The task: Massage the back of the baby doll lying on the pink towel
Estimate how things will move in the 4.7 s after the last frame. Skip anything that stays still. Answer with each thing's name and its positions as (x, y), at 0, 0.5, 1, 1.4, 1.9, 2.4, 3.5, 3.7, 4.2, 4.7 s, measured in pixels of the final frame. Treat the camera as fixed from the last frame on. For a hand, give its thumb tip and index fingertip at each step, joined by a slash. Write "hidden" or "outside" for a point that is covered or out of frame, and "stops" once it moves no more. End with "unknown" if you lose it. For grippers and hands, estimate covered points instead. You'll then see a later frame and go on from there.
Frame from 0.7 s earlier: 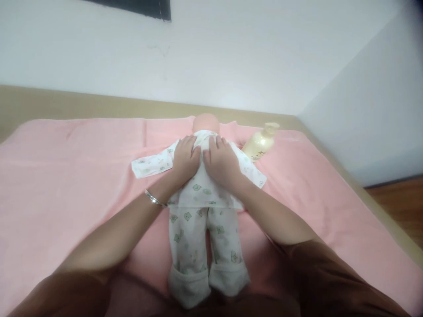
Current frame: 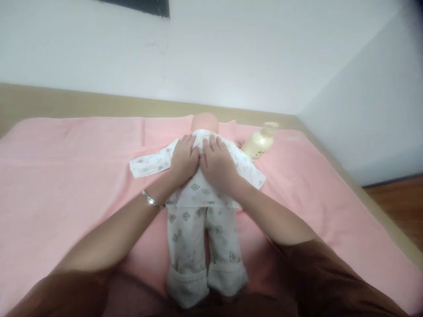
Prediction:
left hand: (194, 148)/(196, 138) (196, 147)/(195, 138) (195, 147)/(196, 139) (204, 158)/(205, 144) (197, 148)/(195, 140) (194, 146)/(193, 139) (203, 153)/(200, 140) (204, 154)/(205, 141) (204, 155)/(203, 141) (196, 145)/(193, 135)
right hand: (201, 155)/(203, 140) (206, 145)/(204, 135) (203, 157)/(203, 142) (209, 143)/(212, 135) (206, 150)/(208, 142) (202, 157)/(204, 143) (209, 145)/(210, 138) (208, 148)/(210, 142) (208, 146)/(210, 141) (201, 161)/(203, 144)

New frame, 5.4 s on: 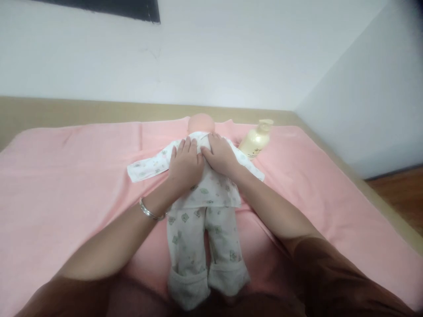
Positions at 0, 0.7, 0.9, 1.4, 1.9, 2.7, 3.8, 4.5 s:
left hand: (199, 153)/(195, 140) (202, 157)/(204, 143) (190, 147)/(191, 138) (192, 148)/(191, 138) (192, 148)/(192, 139) (192, 148)/(194, 140) (175, 141)/(179, 134) (229, 104)/(248, 113)
right hand: (203, 146)/(206, 140) (206, 146)/(202, 137) (197, 160)/(197, 145) (203, 146)/(200, 137) unknown

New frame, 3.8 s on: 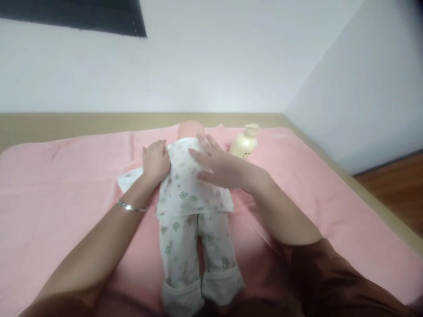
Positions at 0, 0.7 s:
left hand: (167, 150)/(170, 142) (216, 112)/(236, 119)
right hand: (197, 172)/(188, 150) (237, 110)/(236, 109)

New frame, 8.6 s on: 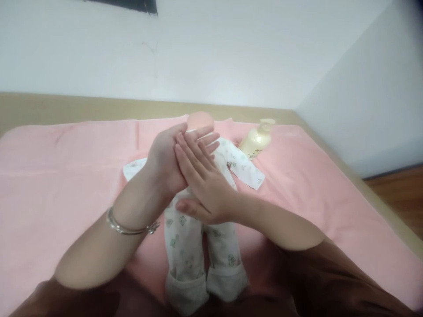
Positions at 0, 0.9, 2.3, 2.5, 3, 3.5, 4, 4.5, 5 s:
right hand: (171, 207)/(167, 150) (202, 145)/(199, 132) (199, 153)/(199, 138) (192, 165)/(185, 149) (191, 168)/(188, 151) (189, 170)/(187, 150) (185, 173)/(188, 150) (194, 156)/(193, 139) (185, 173)/(185, 150)

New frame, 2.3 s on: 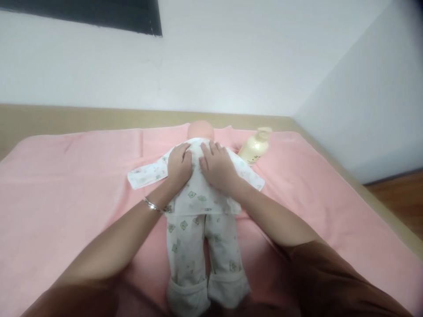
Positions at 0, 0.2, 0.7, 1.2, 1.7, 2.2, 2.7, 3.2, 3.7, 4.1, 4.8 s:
left hand: (188, 152)/(192, 145) (185, 152)/(191, 146) (187, 152)/(192, 146) (186, 151)/(192, 146) (185, 151)/(191, 146) (186, 152)/(190, 146) (184, 152)/(189, 145) (186, 152)/(190, 145) (192, 151)/(189, 141) (199, 157)/(189, 146) (200, 159)/(198, 147)
right hand: (201, 160)/(200, 145) (193, 172)/(187, 156) (193, 174)/(190, 157) (191, 176)/(189, 157) (187, 179)/(190, 157) (195, 163)/(194, 147) (187, 179)/(187, 156) (194, 164)/(193, 149) (201, 160)/(206, 145) (206, 149)/(212, 143) (208, 149)/(211, 149)

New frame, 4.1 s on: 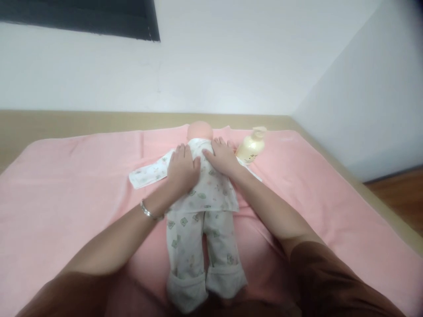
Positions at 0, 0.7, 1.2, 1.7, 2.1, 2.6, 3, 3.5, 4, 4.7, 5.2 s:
left hand: (197, 157)/(188, 146) (198, 159)/(197, 147) (192, 153)/(192, 148) (194, 155)/(194, 147) (202, 160)/(199, 150) (195, 153)/(195, 151) (197, 160)/(197, 159) (194, 155)/(190, 149) (197, 155)/(199, 148) (197, 159)/(199, 153) (195, 155)/(190, 158)
right hand: (204, 149)/(210, 143) (206, 149)/(209, 149) (201, 159)/(204, 146) (204, 155)/(206, 155) (206, 150)/(208, 151) (201, 160)/(205, 161) (205, 150)/(207, 151) (204, 157)/(211, 159) (204, 152)/(206, 153) stops

